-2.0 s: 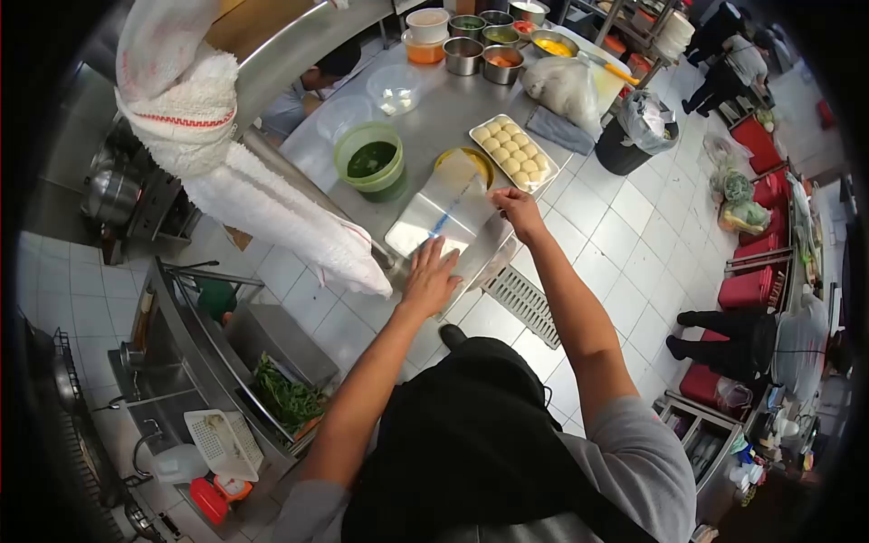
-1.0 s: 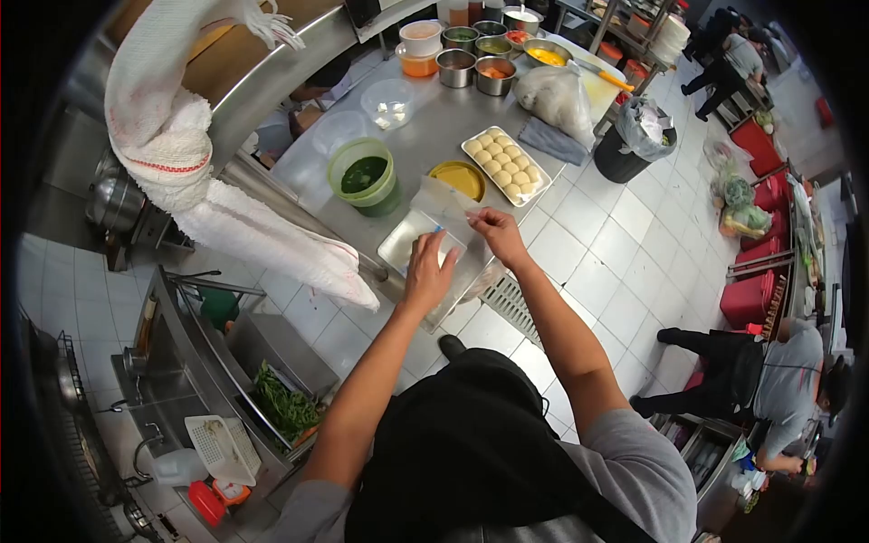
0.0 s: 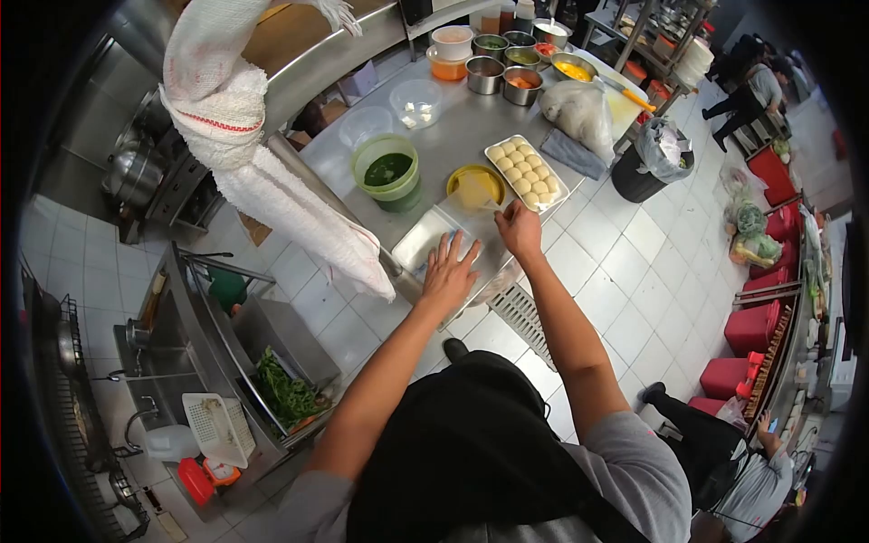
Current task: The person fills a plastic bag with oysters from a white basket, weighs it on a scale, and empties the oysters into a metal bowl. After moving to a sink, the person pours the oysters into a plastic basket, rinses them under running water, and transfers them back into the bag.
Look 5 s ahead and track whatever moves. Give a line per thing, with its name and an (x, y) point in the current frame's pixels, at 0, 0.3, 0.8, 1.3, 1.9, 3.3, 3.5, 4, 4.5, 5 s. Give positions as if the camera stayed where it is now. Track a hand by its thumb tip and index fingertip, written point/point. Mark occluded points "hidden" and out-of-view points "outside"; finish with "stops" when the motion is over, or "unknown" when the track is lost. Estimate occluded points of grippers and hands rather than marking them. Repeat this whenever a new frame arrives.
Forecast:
clear plastic bag: (466, 210) (497, 203) (577, 211) (537, 288) (293, 370) (212, 468) (228, 493) (258, 480) stops
left hand: (476, 273)/(477, 242) (468, 279)/(465, 252) (467, 245)/(476, 235) (481, 293)/(497, 294) (269, 403)/(278, 399) (215, 482)/(216, 482) (225, 508)/(231, 506) (244, 457)/(253, 460) stops
right hand: (497, 216)/(508, 217) (537, 196)/(545, 199) (614, 222)/(615, 229) (602, 267)/(590, 246) (340, 334)/(340, 307) (217, 460)/(214, 451) (207, 451)/(211, 449) (225, 408)/(218, 412) (220, 415)/(210, 417) (222, 422)/(220, 422)

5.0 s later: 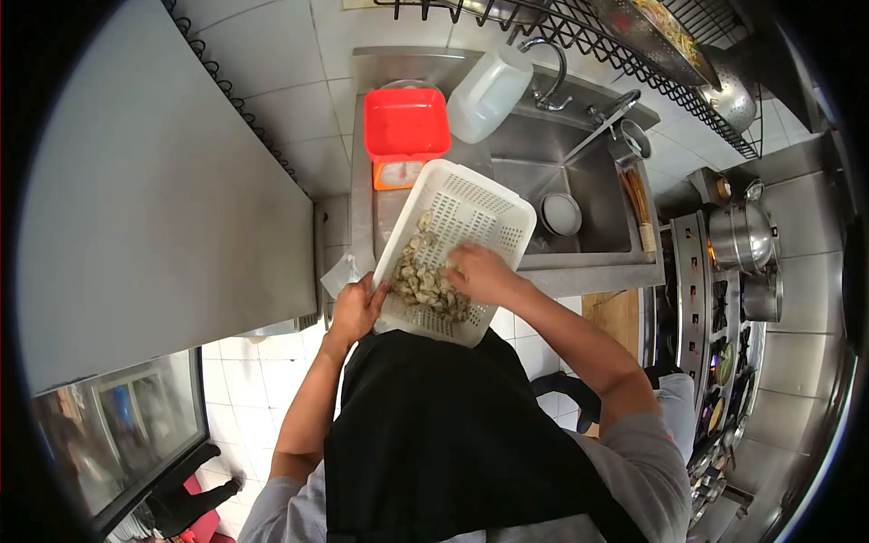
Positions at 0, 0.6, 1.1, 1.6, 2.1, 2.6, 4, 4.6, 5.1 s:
clear plastic bag: (342, 276) (342, 265) (355, 240) (354, 238) (352, 289) (373, 244) (439, 211) (426, 92) (415, 80)
pile of oysters: (429, 285) (428, 293) (432, 297) (425, 295) (434, 298) (433, 274) (449, 269) (414, 276) (414, 282)
left hand: (385, 285)/(377, 286) (391, 266)/(386, 261) (391, 255)/(385, 253) (380, 250)/(375, 246) (374, 248)/(356, 252) (386, 259)/(375, 213) (434, 159)/(435, 178) (393, 29)/(410, 43) (376, 21)/(400, 30)
right hand: (452, 274)/(455, 255) (409, 281)/(408, 259) (406, 292)/(395, 278) (420, 305)/(419, 291) (412, 284)/(408, 290) (443, 225)/(432, 236) (515, 217)/(494, 215) (419, 285)/(433, 260) (422, 309)/(428, 297)

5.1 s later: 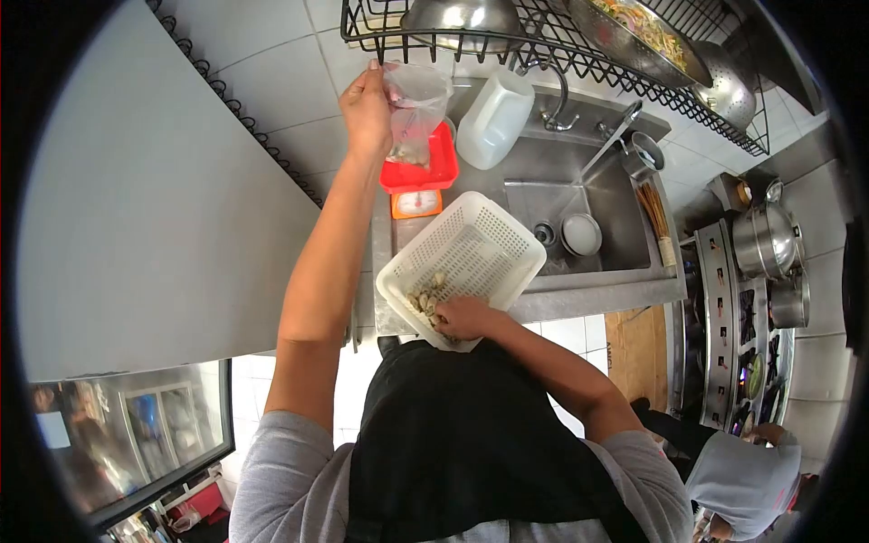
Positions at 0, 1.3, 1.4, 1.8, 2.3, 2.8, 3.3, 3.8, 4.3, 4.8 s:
clear plastic bag: (414, 115) (427, 119) (426, 122) (425, 129) (426, 125) (432, 128) (436, 132) (432, 126) (428, 148) (431, 148)
pile of oysters: (430, 304) (435, 306) (435, 306) (432, 304) (441, 302) (443, 306) (450, 304) stops
left hand: (374, 63)/(396, 69) (400, 60)/(415, 60) (400, 65)/(415, 65) (403, 96)/(392, 95) (385, 203)/(376, 190) (423, 117)/(433, 98) (420, 108)/(431, 100) (417, 109)/(424, 96) (425, 114)/(433, 105) (423, 115)/(434, 104)
right hand: (438, 330)/(445, 319) (430, 320)/(423, 301) (430, 318)/(424, 299) (433, 316)/(428, 296) (442, 308)/(438, 299) (454, 309)/(451, 295) (462, 260)/(454, 263) (481, 173)/(470, 180) (422, 97)/(423, 103) (433, 101)/(433, 105)

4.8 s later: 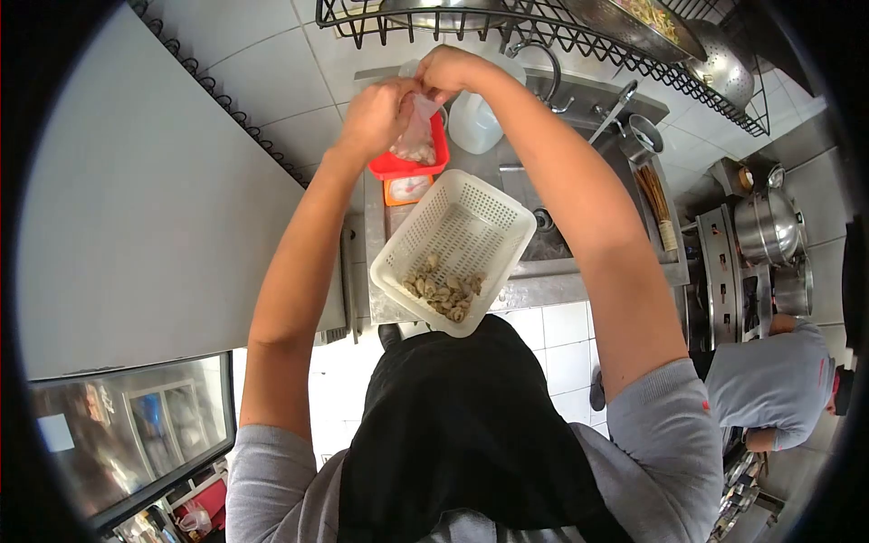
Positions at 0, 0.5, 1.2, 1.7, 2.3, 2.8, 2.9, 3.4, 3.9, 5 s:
clear plastic bag: (417, 132) (421, 114) (422, 113) (426, 112) (421, 123) (421, 119) (423, 118) (424, 119) (421, 122) (539, 120)
left hand: (408, 98)/(418, 87) (401, 87)/(419, 59) (411, 76)/(424, 63) (413, 78)/(422, 69) (414, 85)/(422, 75) (412, 88)/(420, 70) (429, 93)/(429, 59) (436, 95)/(428, 80) (426, 90)/(424, 86) (530, 73)/(520, 72)
right hand: (420, 86)/(420, 90) (446, 263)/(439, 245) (465, 311)/(460, 297) (467, 296)/(465, 290) (440, 75)/(435, 71) (481, 128)/(473, 120) (478, 195)/(469, 189) (451, 292)/(442, 287) (466, 261)/(457, 256) (605, 249)/(604, 241)

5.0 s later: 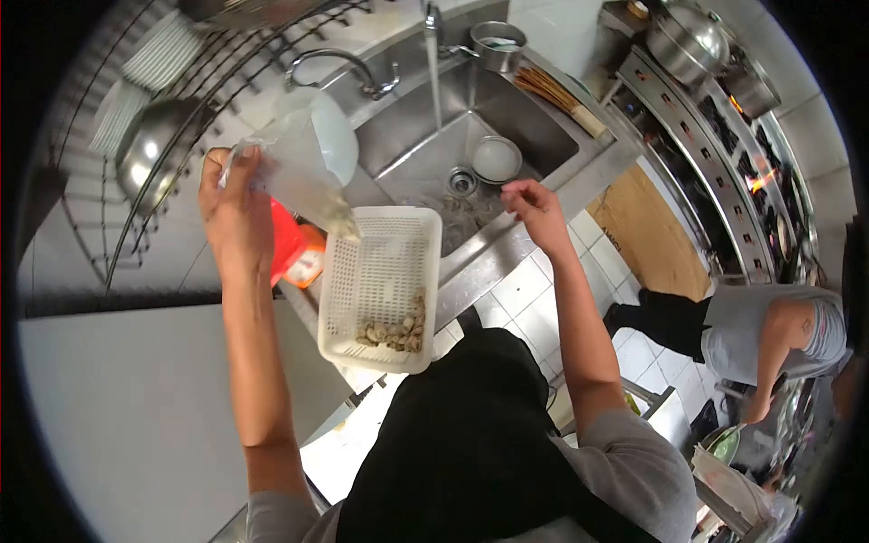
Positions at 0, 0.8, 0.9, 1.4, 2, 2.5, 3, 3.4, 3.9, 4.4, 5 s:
clear plastic bag: (301, 174) (433, 176) (428, 187) (427, 202) (446, 214) hidden hidden hidden hidden hidden hidden
white plastic basket: (382, 286) (382, 286) (382, 286) (382, 286) (382, 286) (382, 286) (382, 286) (382, 286) (382, 286) (377, 292) (433, 246)
metal bowl: (160, 149) (160, 149) (160, 149) (160, 149) (160, 149) (160, 149) (160, 149) (160, 149) (160, 149) (160, 149) (168, 126)
pile of oysters: (395, 331) (395, 331) (395, 331) (395, 331) (395, 331) (395, 331) (395, 331) (395, 331) (395, 331) (395, 331) (406, 285)
left hand: (249, 149)/(240, 159) (420, 171)/(431, 165) (414, 180)/(426, 177) (409, 214)/(408, 210) (437, 210)/(445, 208) (435, 230)/(444, 229) (440, 223)/(453, 215) (469, 220)/(476, 221) (462, 185)/(462, 175) (290, 352)/(291, 342) (167, 182)/(157, 96)
right hand: (511, 198)/(506, 190) (516, 195)/(518, 179) (520, 202)/(521, 188) (521, 203)/(522, 196) (522, 203)/(523, 198) (521, 203)/(522, 197) (521, 204)/(522, 197) (521, 204)/(522, 198) (522, 202)/(523, 196) (404, 227)/(408, 201) (502, 233)/(512, 217)

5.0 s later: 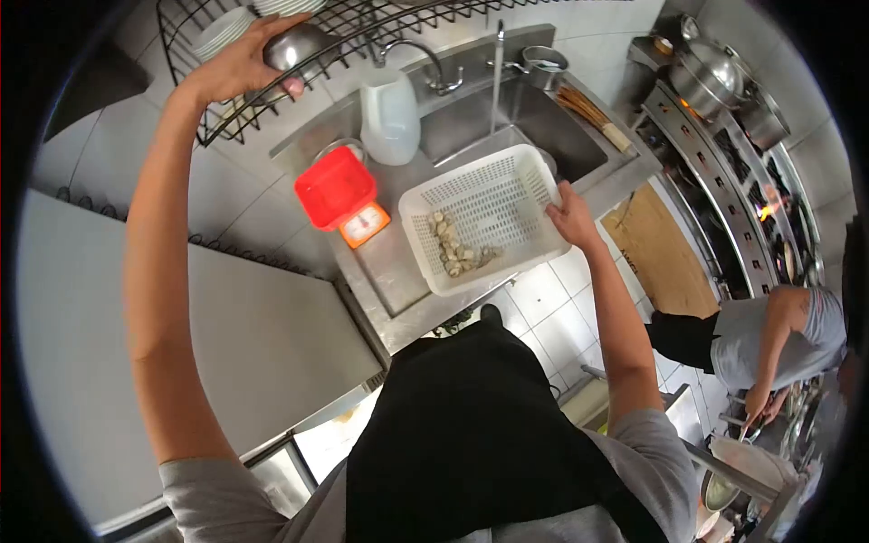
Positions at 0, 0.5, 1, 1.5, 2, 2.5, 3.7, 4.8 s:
white plastic basket: (485, 219) (515, 194) (523, 180) (532, 180) (571, 159) (482, 189) (460, 244) (475, 296)
metal bowl: (297, 49) (287, 47) (294, 43) (239, 9) (433, 234) (465, 234) (348, 272) (524, 459)
pile of oysters: (458, 248) (488, 216) (490, 207) (495, 202) (523, 177) (466, 235) (355, 275) (519, 435)
left hand: (298, 82)/(308, 17) (291, 80)/(278, 14) (289, 78)/(276, 13) (195, 55)/outside (418, 252)/(417, 247) (451, 232)/(461, 222) (303, 268)/(307, 275) (539, 373)/(540, 367)
right hand: (547, 208)/(556, 197) (581, 202)/(593, 189) (583, 195)/(595, 185) (597, 199)/(608, 193) (653, 195)/(662, 190) (574, 220)/(588, 229) (513, 275)/(509, 279) (524, 484)/(523, 490)

